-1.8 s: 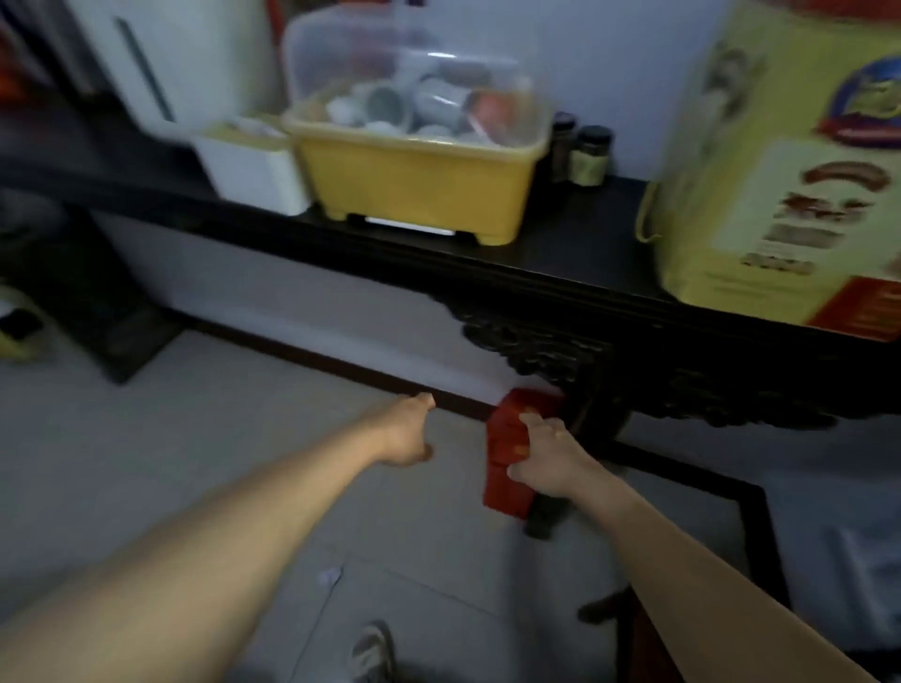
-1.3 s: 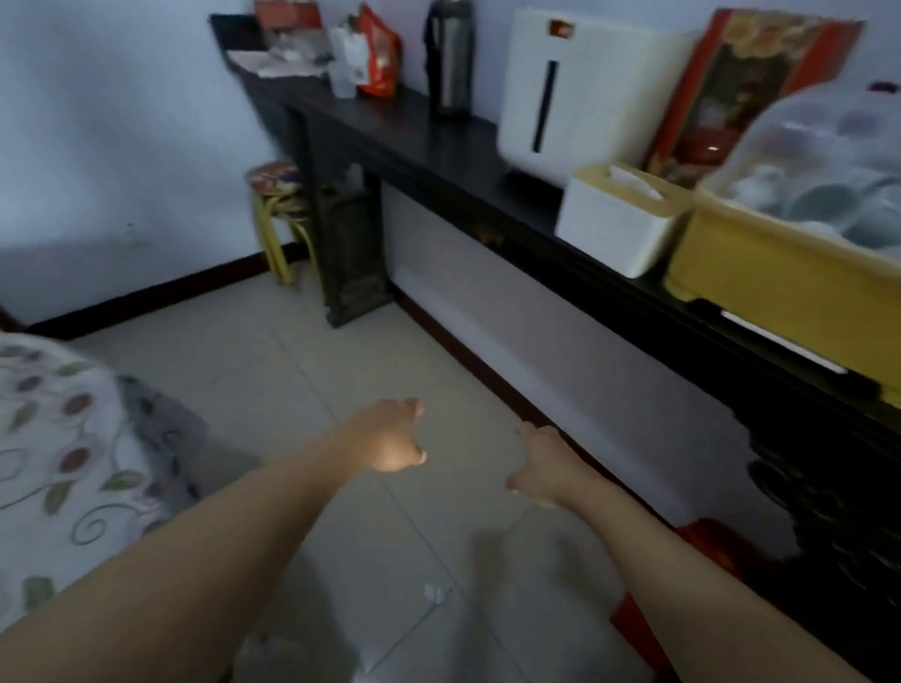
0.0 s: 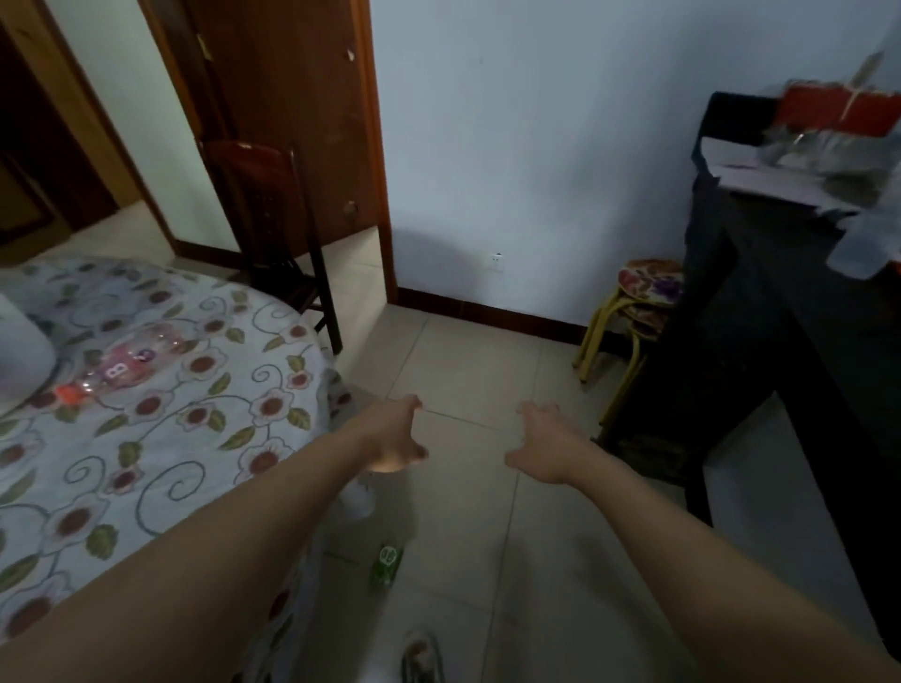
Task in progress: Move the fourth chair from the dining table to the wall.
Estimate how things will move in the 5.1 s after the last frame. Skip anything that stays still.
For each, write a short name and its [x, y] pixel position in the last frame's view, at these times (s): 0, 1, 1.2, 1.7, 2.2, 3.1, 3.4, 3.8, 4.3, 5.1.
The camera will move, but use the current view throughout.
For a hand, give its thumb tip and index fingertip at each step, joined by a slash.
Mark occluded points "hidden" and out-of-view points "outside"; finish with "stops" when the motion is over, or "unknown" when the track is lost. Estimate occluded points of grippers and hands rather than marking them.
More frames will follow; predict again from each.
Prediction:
dark red wooden chair: [275, 246] [275, 246] [275, 246] [275, 246] [275, 228] [274, 231] [286, 222] [348, 206] [455, 202] [534, 204]
left hand: [426, 451]/[418, 398] [396, 206]/[378, 192] [374, 184]/[356, 172] [296, 160]/[283, 151] [258, 151]/[251, 133] [253, 149]/[256, 151] [266, 144]/[272, 146] [324, 134]/[331, 132] [448, 142]/[455, 138] [538, 153]/[544, 153]
right hand: [495, 451]/[515, 398] [419, 201]/[417, 182] [397, 185]/[391, 168] [322, 166]/[319, 150] [267, 146]/[264, 133] [265, 162]/[263, 164] [275, 159]/[275, 159] [342, 143]/[339, 142] [470, 145]/[464, 149] [564, 156]/[553, 160]

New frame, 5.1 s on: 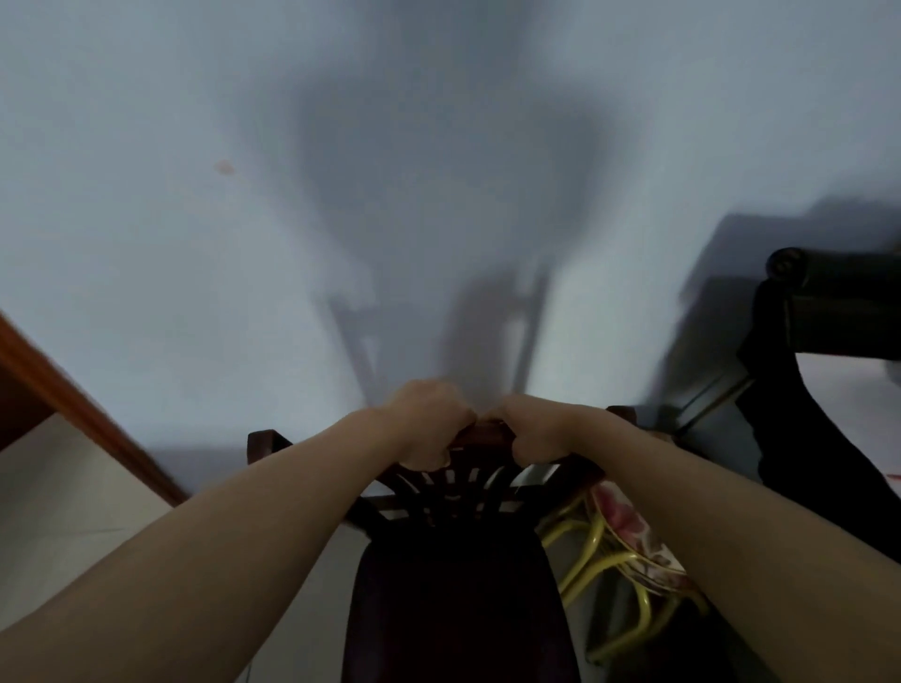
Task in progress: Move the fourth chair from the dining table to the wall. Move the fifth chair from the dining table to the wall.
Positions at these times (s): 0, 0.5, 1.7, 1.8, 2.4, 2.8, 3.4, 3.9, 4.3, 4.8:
dark red wooden chair: [458, 535] [474, 482] [494, 417] [494, 416] [463, 441] [463, 441] hidden hidden hidden hidden
left hand: [448, 445]/[458, 428] [443, 392]/[439, 376] [463, 337]/[474, 309] [459, 341]/[469, 308] [306, 411]/[298, 363] outside outside unknown
right hand: [517, 446]/[486, 446] [508, 400]/[504, 391] [526, 352]/[515, 341] [525, 347]/[515, 335] [373, 415]/[356, 368] [38, 590]/[21, 510] outside outside unknown

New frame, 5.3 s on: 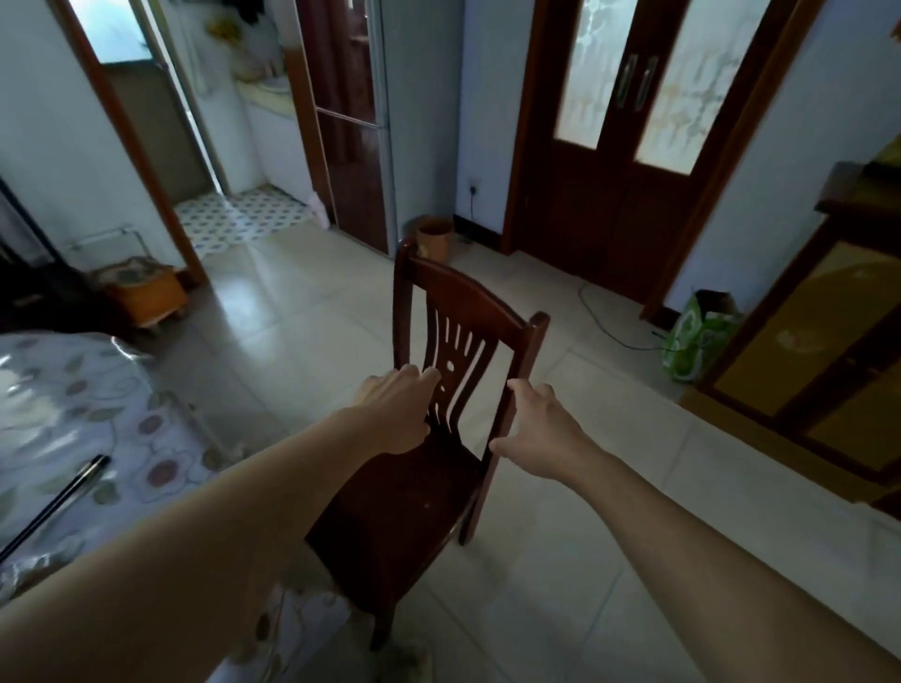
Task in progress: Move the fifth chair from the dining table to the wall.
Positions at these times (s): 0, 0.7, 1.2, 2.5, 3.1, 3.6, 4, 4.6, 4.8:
dark red wooden chair: [429, 451] [436, 408] [439, 417] [503, 493] outside outside outside hidden hidden
left hand: [427, 417]/[436, 373] [451, 292]/[461, 257] [454, 287]/[458, 279] [519, 371]/[528, 369] outside unknown
right hand: [487, 440]/[507, 375] [473, 312]/[483, 285] [464, 304]/[465, 306] [551, 425]/[547, 413] outside unknown

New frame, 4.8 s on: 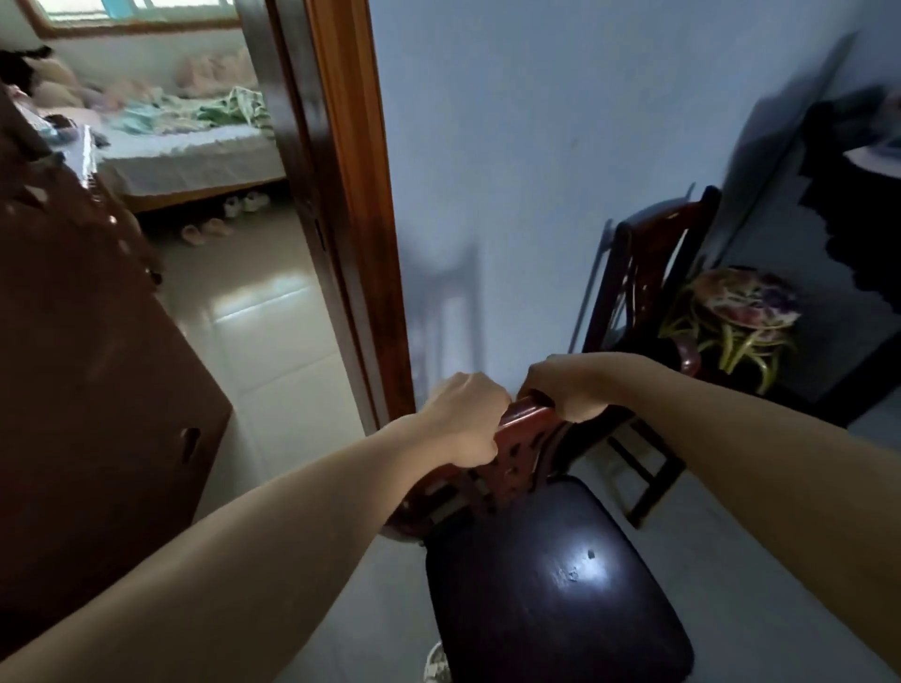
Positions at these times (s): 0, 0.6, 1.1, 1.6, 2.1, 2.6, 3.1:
dark red wooden chair: [514, 514] [604, 377] [632, 353] [585, 338] [561, 342] [564, 344] [577, 341]
left hand: [490, 437]/[496, 427] [597, 330]/[600, 321] [614, 300]/[598, 291] [557, 284]/[541, 273] [521, 291]/[505, 282] [530, 288]/[514, 278] [526, 289]/[514, 275]
right hand: [560, 405]/[533, 423] [649, 309]/[616, 324] [647, 285]/[624, 296] [580, 279]/[575, 263] [543, 279]/[536, 261] [553, 277]/[548, 260] [570, 288]/[552, 252]

